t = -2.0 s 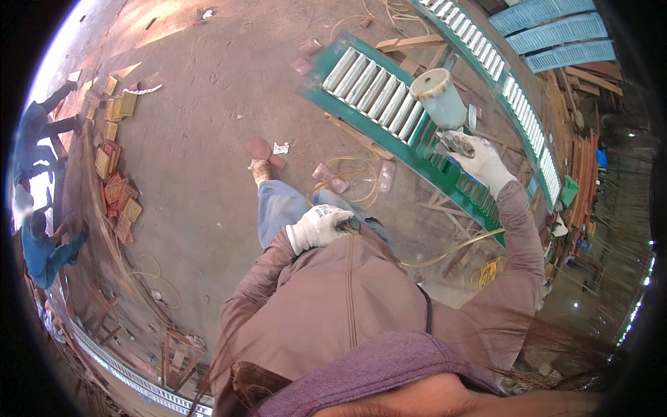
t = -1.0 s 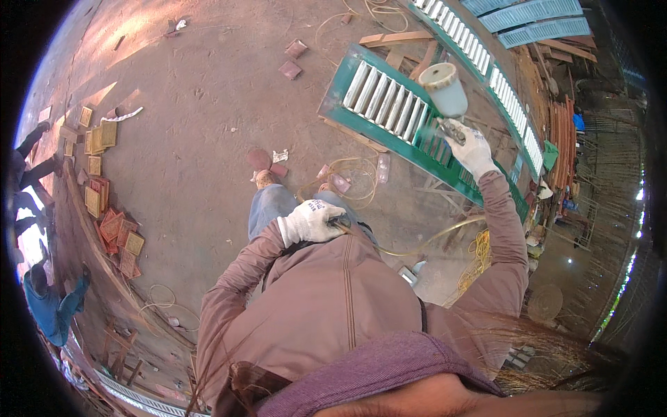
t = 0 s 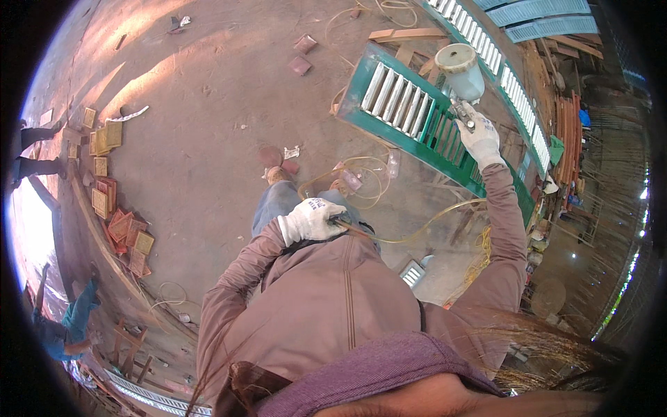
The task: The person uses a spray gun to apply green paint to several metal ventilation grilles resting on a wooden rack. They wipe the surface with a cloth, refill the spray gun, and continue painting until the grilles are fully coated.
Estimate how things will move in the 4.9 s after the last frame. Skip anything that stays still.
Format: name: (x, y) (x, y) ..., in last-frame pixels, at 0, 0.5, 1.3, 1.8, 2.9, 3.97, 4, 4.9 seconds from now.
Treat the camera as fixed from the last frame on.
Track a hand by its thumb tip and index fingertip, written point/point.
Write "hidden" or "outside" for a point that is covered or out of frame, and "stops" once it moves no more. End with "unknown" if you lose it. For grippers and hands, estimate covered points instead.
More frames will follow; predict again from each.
spray gun with white paint cup: (465, 92) (460, 112) (453, 113) (447, 98) (436, 96) (432, 59) (430, 61) (410, 65)
yellow air hose: (417, 232) (424, 256) (423, 256) (414, 246) (416, 254) (404, 224) (404, 224) (407, 231)
left hand: (341, 229)/(341, 220) (339, 227)/(340, 218) (337, 226)/(338, 218) (333, 228)/(333, 220) (331, 230)/(332, 221) (324, 229)/(324, 222) stops
right hand: (457, 122)/(461, 103) (458, 144)/(463, 125) (452, 147)/(456, 127) (445, 132)/(449, 113) (437, 132)/(440, 113) (426, 93)/(431, 74) (425, 96)/(430, 77) (415, 102)/(414, 82)

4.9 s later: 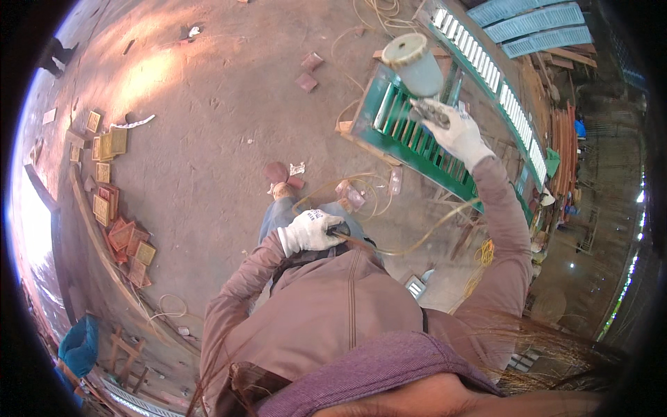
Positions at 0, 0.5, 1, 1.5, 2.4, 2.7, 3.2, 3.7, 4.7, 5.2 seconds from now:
spray gun with white paint cup: (423, 88) (436, 58) (415, 93) (467, 105) (491, 233) (497, 255) (456, 221) (472, 242) (509, 270) (503, 267)
yellow air hose: (420, 243) (417, 223) (426, 250) (409, 237) (411, 282) (411, 287) (392, 290) (384, 298) (448, 291) (456, 295)
left hand: (339, 239)/(339, 231) (342, 240)/(339, 232) (343, 238)/(342, 229) (344, 232)/(344, 224) (362, 270)/(364, 261) (360, 282)/(364, 275) (348, 280)/(352, 272) (333, 274)/(337, 268) (415, 269)/(417, 261) (436, 268)/(438, 262)
right hand: (427, 122)/(426, 103) (428, 93)/(431, 73) (426, 129)/(419, 109) (450, 132)/(452, 110) (475, 233)/(479, 228) (482, 249)/(489, 247) (435, 234)/(441, 223) (452, 245)/(459, 237) (498, 268)/(503, 265) (492, 273)/(499, 266)

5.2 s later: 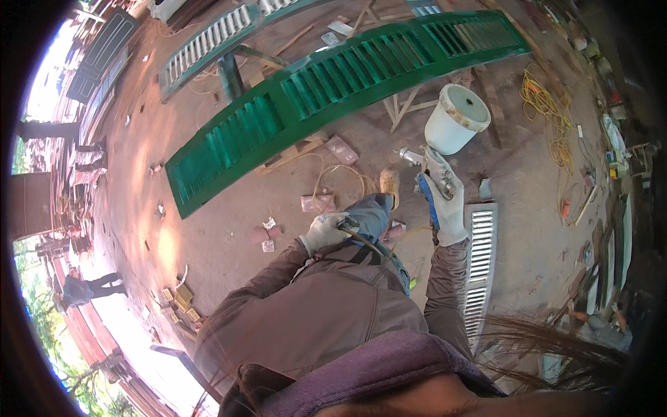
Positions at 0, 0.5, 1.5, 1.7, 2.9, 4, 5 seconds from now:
spray gun with white paint cup: (443, 144) (546, 111) (572, 91) (557, 86) (575, 70) outside (537, 2)
yellow air hose: (393, 255) (462, 197) (517, 150) (524, 151) (542, 139) (506, 120) (531, 100)
left hand: (350, 234)/(352, 224) (411, 189)/(413, 180) (458, 146)/(456, 142) (478, 140)/(475, 137) (492, 138)/(488, 134) (443, 149)/(434, 144) (468, 130)/(460, 124)
right hand: (428, 174)/(433, 151) (520, 122)/(528, 107) (556, 98)/(561, 90) (554, 100)/(553, 90) (566, 79)/(567, 75) (484, 9)/(471, 3) (528, 10)/(528, 6)

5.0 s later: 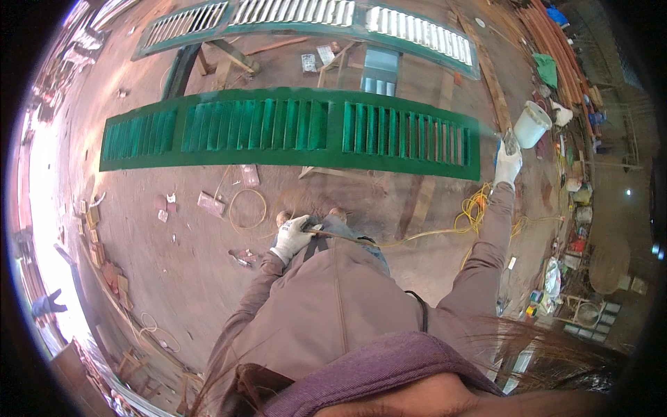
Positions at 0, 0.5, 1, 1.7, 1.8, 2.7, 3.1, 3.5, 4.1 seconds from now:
spray gun with white paint cup: (522, 136) (505, 128) (526, 152) (319, 52) (307, 53) (199, 66) (264, 70) (183, 91) (117, 107)
yellow air hose: (406, 239) (399, 235) (409, 237) (320, 227) (299, 224) (207, 222) (200, 209) (171, 209) (125, 219)
left hand: (313, 230)/(312, 220) (311, 223)/(309, 220) (316, 226)/(313, 222) (277, 257)/(272, 253) (267, 259)/(263, 255) (198, 255)/(195, 250) (172, 238)/(172, 233) (163, 226)/(164, 219) (130, 228)/(131, 224)
right hand: (500, 139)/(506, 134) (490, 133)/(491, 128) (506, 147)/(515, 142) (310, 71)/(311, 67) (297, 68)/(298, 61) (195, 84)/(199, 73) (245, 95)/(262, 83) (178, 113)/(186, 104) (115, 124)/(122, 116)

